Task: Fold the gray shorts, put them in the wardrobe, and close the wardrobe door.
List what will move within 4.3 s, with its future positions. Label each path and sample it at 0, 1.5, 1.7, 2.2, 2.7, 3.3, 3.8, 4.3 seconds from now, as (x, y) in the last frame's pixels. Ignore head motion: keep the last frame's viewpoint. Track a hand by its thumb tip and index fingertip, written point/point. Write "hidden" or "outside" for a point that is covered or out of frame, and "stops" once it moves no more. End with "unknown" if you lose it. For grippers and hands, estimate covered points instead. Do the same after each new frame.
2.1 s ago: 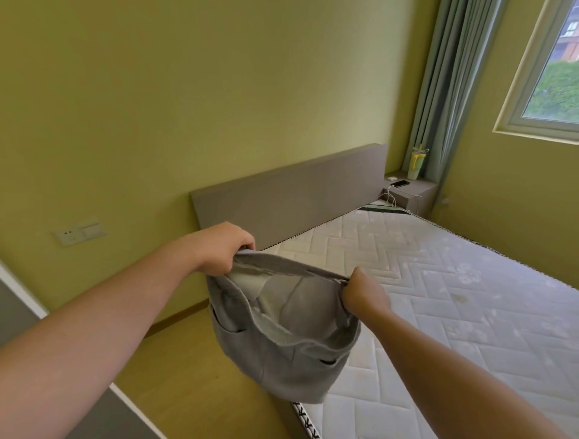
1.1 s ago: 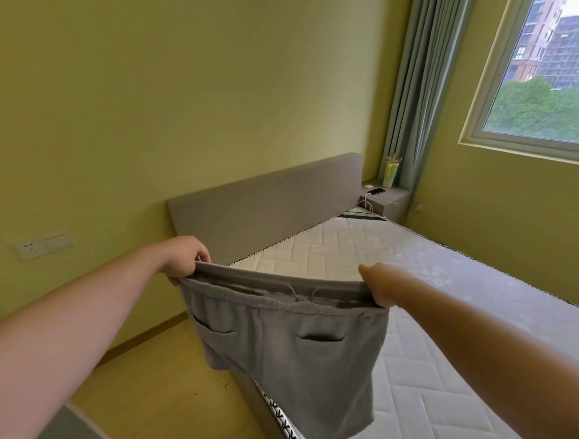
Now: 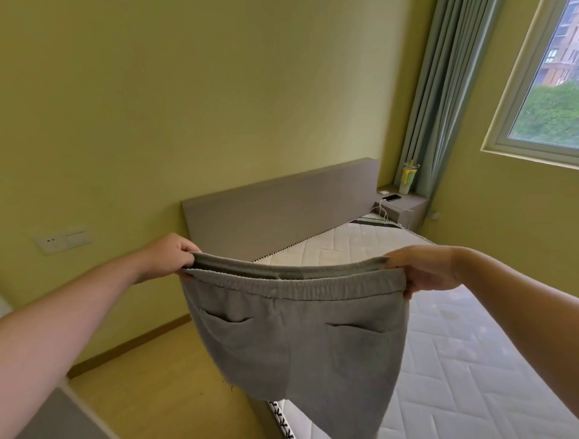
light gray shorts: (297, 335) (315, 323) (312, 318) (303, 331) (273, 324) (292, 339) (346, 359) (380, 336)
left hand: (192, 263)/(209, 270) (263, 247)/(263, 252) (285, 246)/(291, 251) (314, 271)/(316, 260) (291, 252)/(300, 243) (273, 266)/(275, 250) (306, 288)/(318, 280) (346, 288)/(354, 286)
right hand: (376, 271)/(367, 273) (374, 256)/(377, 255) (340, 255)/(343, 244) (341, 247)/(324, 250) (297, 337)/(292, 312) (331, 310)/(339, 308) (368, 309)/(386, 314) (403, 308)/(401, 303)

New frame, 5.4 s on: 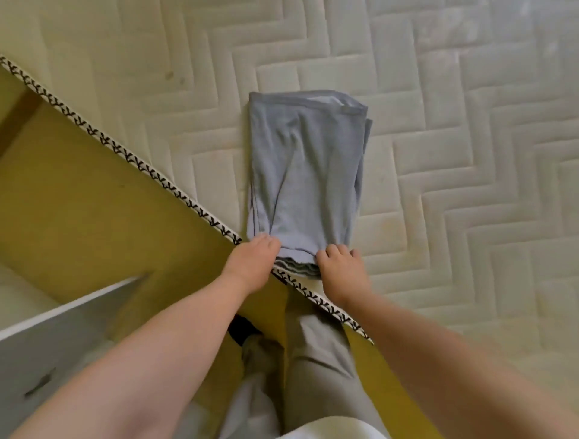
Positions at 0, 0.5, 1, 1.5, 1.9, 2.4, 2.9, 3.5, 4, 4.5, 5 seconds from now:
light gray shorts: (306, 179) (288, 220) (291, 202) (291, 197) (291, 199) (290, 210) (292, 207) (239, 242) hidden hidden hidden
left hand: (261, 260)/(275, 247) (257, 293)/(260, 283) (267, 174)/(264, 174) (267, 178)/(266, 149) (262, 176)/(265, 168) (265, 209)/(266, 189) (267, 193)/(269, 177) (205, 283)/(201, 266) unknown
right hand: (334, 275)/(324, 263) (309, 303)/(303, 287) (312, 174)/(308, 157) (312, 178)/(307, 139) (314, 183)/(314, 166) (317, 198)/(314, 182) (318, 195)/(319, 184) (284, 242)/(277, 226) unknown

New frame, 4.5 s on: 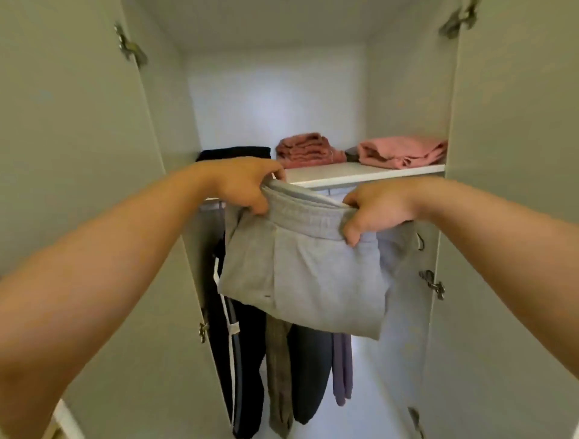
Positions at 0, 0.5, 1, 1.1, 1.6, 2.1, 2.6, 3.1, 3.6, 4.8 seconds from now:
light gray shorts: (308, 261) (267, 171) (256, 186) (245, 186) (235, 190) (226, 179) stops
folded pink garment: (403, 151) (403, 151) (403, 151) (403, 151) (403, 151) (394, 167) (393, 167) (399, 147) (383, 109) hidden
left hand: (261, 212)/(283, 190) (207, 117)/(212, 120) (227, 161)/(222, 155) (232, 170)/(225, 169) (236, 164)/(231, 167) (357, 138)/(356, 142) (381, 138)/(371, 151) (390, 118)/(387, 114) (374, 68)/(374, 64) unknown
right hand: (345, 244)/(343, 230) (286, 118)/(287, 119) (241, 158)/(247, 148) (238, 170)/(247, 172) (243, 157)/(246, 160) (380, 131)/(386, 132) (387, 142)/(393, 144) (393, 133)/(404, 131) (397, 93)/(390, 110) unknown

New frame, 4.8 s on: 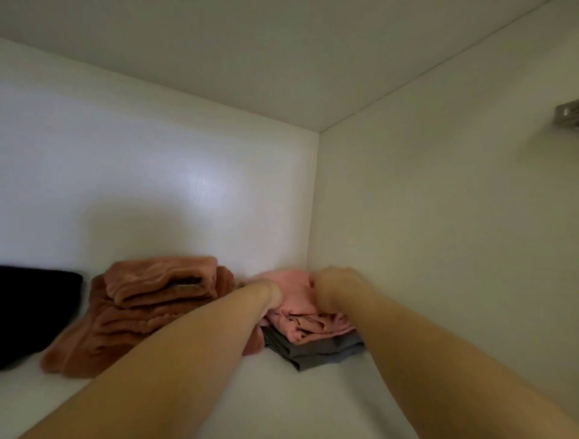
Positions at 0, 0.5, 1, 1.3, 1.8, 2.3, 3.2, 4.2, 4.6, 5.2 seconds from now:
folded pink garment: hidden (300, 310) (322, 332) (342, 380) outside outside outside stops
folded dark gray garment: (312, 348) (308, 356) (343, 402) outside outside outside stops

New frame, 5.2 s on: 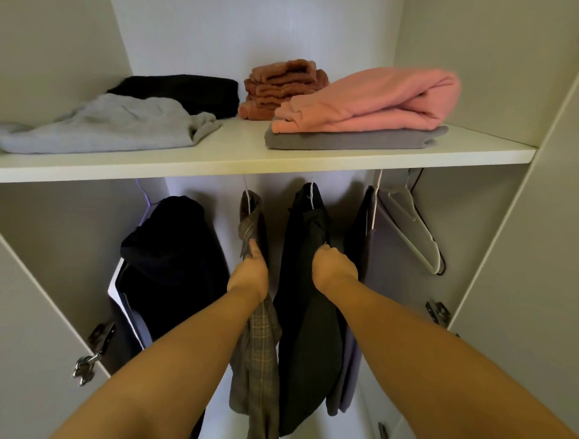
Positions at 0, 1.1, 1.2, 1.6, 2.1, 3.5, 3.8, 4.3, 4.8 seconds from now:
dark teal jacket on hanger: (309, 312) hidden hidden (308, 366) (308, 366) (308, 366) (308, 366) hidden hidden
brown plaid jacket on hanger: (256, 317) (249, 307) (249, 307) (249, 307) hidden hidden hidden hidden hidden
white left-hinged wardrobe door: (36, 353) (36, 353) outside outside (86, 284) hidden hidden hidden hidden
white right-hinged wardrobe door: (534, 281) (534, 281) (534, 281) (534, 281) (534, 281) outside (526, 241) (391, 198) (397, 186)
right hand: (328, 272)/(328, 249) outside outside unknown

